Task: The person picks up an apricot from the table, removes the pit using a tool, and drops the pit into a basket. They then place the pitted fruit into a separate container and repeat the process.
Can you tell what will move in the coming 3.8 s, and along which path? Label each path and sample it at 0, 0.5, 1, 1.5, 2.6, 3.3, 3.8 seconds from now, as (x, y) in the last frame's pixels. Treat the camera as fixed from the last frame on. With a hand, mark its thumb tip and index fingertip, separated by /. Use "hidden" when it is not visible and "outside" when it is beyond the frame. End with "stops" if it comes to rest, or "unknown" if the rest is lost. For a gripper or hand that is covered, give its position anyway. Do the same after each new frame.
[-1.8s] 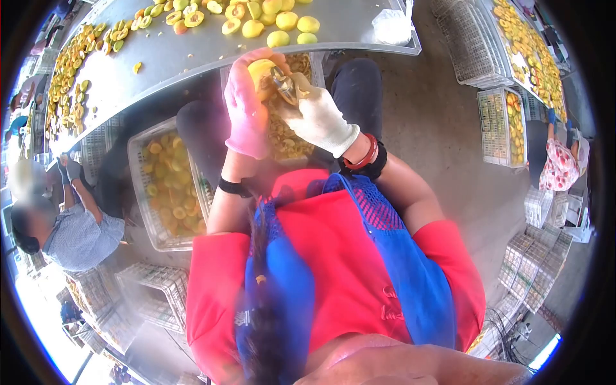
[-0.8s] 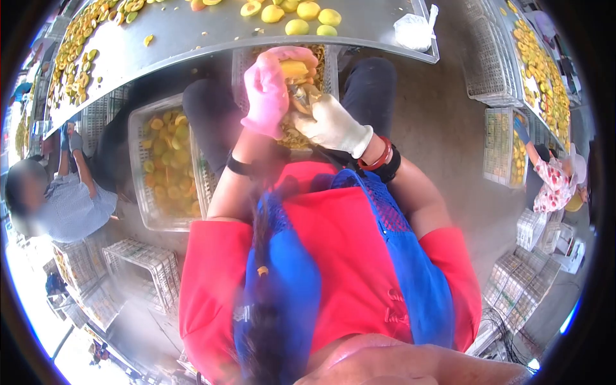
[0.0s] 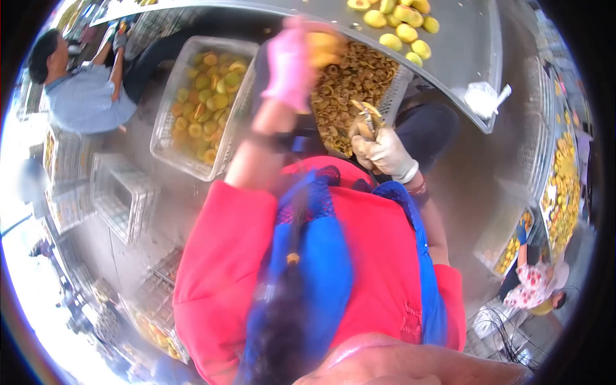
metal pitting tool: (367, 122) (368, 111) (374, 112) (398, 75) (393, 96) (372, 108) (378, 103)
apricot half: (359, 4) (359, 4) (361, 5) (381, 34) (397, 72) hidden hidden
left hand: (299, 26)/(323, 39) (292, 18)/(275, 8) (367, 12)/outside (388, 27)/(386, 27) (387, 42)/(398, 56) outside (373, 4)/outside
right hand: (355, 138)/(352, 129) (362, 123)/(368, 117) (367, 128)/(369, 123) (387, 85)/(397, 81) (376, 113)/(375, 115) (366, 115)/(373, 109) (374, 109)/(381, 108)

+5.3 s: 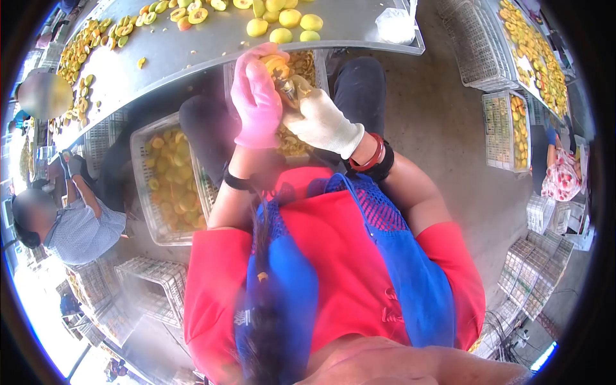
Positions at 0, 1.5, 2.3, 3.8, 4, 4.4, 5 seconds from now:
metal pitting tool: (288, 90) (290, 97) (286, 89) (284, 92) (282, 92) (277, 102) (277, 109)
apricot half: (257, 27) (257, 27) (237, 50) (257, 82) (259, 75) (260, 80) (264, 83)
left hand: (254, 62)/(271, 50) (249, 34)/(234, 24) (221, 45)/(240, 30) (239, 67)/(245, 58) (250, 80)/(255, 58) (241, 86)/(255, 63) (243, 79)/(259, 67)
right hand: (282, 115)/(280, 95) (286, 110)/(293, 104) (283, 108)/(290, 96) (274, 113)/(279, 106) (272, 119)/(271, 112) (271, 126)/(266, 113) (271, 126)/(271, 116)

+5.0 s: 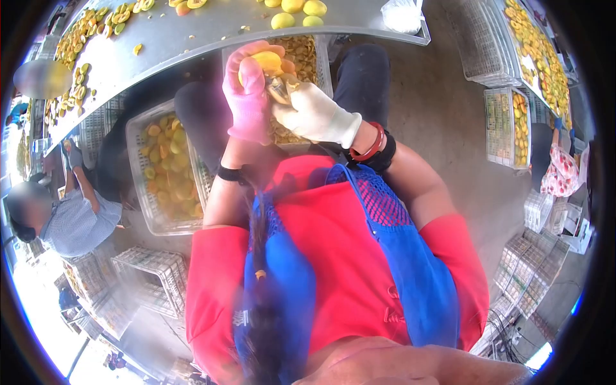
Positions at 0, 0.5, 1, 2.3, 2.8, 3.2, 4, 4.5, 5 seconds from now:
metal pitting tool: (279, 91) (277, 95) (274, 80) (273, 77) (277, 72) (292, 64) (287, 74) (284, 44) (285, 42)
apricot half: (267, 64) (258, 73) (245, 63) (159, 98) hidden hidden hidden hidden hidden
apricot half: (196, 2) (196, 2) (196, 2) (196, 2) (196, 2) (196, 2) (230, 24) (244, 13) (265, 20)
left hand: (245, 58)/(262, 47) (252, 76)/(263, 51) (259, 57)/(262, 44) (138, 101)/(147, 95) (171, 22)/(153, 20) outside (234, 24)/(223, 16) (247, 9)/(248, 5) (238, 8)/(271, 10)
right hand: (273, 109)/(273, 98) (270, 120)/(269, 116) (269, 100)/(272, 99) (263, 96)/(256, 85) (272, 83)/(276, 77) (289, 76)/(290, 68) (285, 85)/(292, 77) (280, 62)/(286, 50) (276, 60)/(284, 44)

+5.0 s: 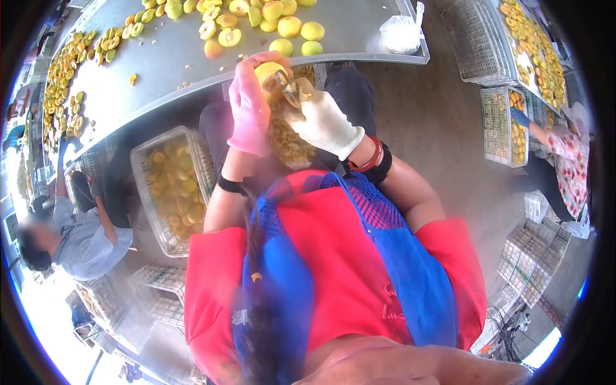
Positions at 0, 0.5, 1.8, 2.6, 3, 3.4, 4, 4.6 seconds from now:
metal pitting tool: (290, 90) (285, 103) (286, 116) (283, 120) (280, 130) (273, 147) (286, 125) (297, 120)
apricot half: (270, 75) (274, 81) (275, 97) (270, 98) (273, 112) (226, 109) hidden hidden
left hand: (240, 65)/(274, 57) (240, 73)/(278, 63) (257, 84)/(283, 80) (246, 89)/(283, 84) (250, 93)/(290, 102) (187, 88)/(235, 82) (170, 111)/(157, 111) (229, 42)/(217, 39)
right hand: (283, 110)/(290, 93) (282, 125)/(279, 108) (277, 126)/(276, 127) (275, 139)/(277, 137) (275, 152)/(283, 153) (272, 157)/(257, 142) (286, 138)/(288, 126) (296, 132)/(299, 121)

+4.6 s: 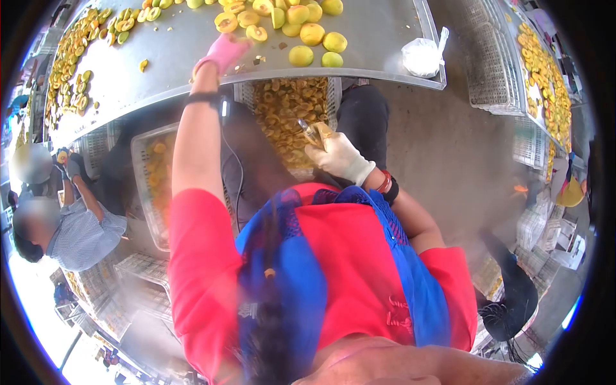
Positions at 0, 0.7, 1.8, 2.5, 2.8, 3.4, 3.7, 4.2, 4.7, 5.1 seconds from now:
metal pitting tool: (311, 134) (304, 118) (305, 134) (296, 155) (301, 148) (308, 137) (311, 133) (305, 114) (316, 120) (310, 128)
orange apricot half: (236, 42) (294, 116) (303, 121) (261, 128) hidden hidden hidden hidden hidden hidden
apricot half: (256, 33) (256, 33) (256, 33) (256, 33) (256, 33) (256, 33) (257, 51) (276, 84) (296, 112) (299, 116)
left hand: (249, 41)/(237, 37) (266, 83)/(301, 94) (256, 84)/(311, 96) (209, 100)/(274, 93) (154, 137)/(159, 144) (246, 39)/(224, 33) (262, 46)/(242, 35) (274, 76)/(276, 65) (298, 97)/(300, 84) (293, 97)/(299, 88)
right hand: (309, 147)/(312, 135) (304, 137)/(312, 121) (293, 147)/(291, 133) (293, 176)/(294, 170) (298, 168)/(302, 165) (304, 152)/(308, 146) (306, 148)/(309, 141) (296, 132)/(301, 134) (303, 135)/(305, 134) (302, 145)/(303, 146)

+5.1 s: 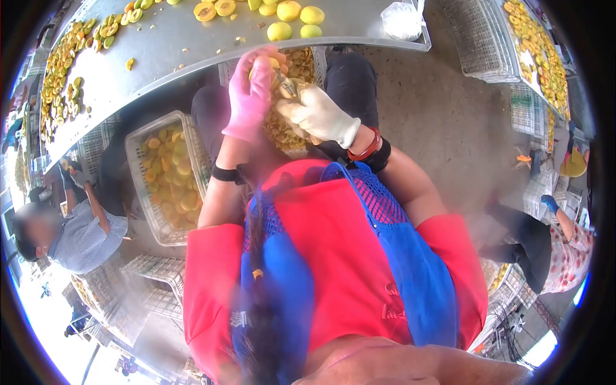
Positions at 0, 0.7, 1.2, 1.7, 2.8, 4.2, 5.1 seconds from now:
metal pitting tool: (287, 88) (281, 91) (281, 106) (291, 105) (296, 85) (286, 87) (280, 88)
apricot half: (269, 68) (272, 70) (273, 82) hidden hidden hidden hidden
apricot half: (224, 7) (224, 7) hidden hidden (238, 11) (272, 65) (267, 66)
left hand: (265, 58)/(272, 52) (255, 59)/(277, 56) (258, 66)/(283, 65) (160, 152)/(156, 162) (244, 11)/(235, 7) (234, 47)/(279, 53) (236, 52)/(271, 52)
right hand: (280, 105)/(282, 107) (276, 112)/(284, 109) (277, 125)/(278, 124) (283, 115)/(285, 115) (287, 96)/(292, 94) (278, 106)/(278, 83) (273, 108)/(268, 86)

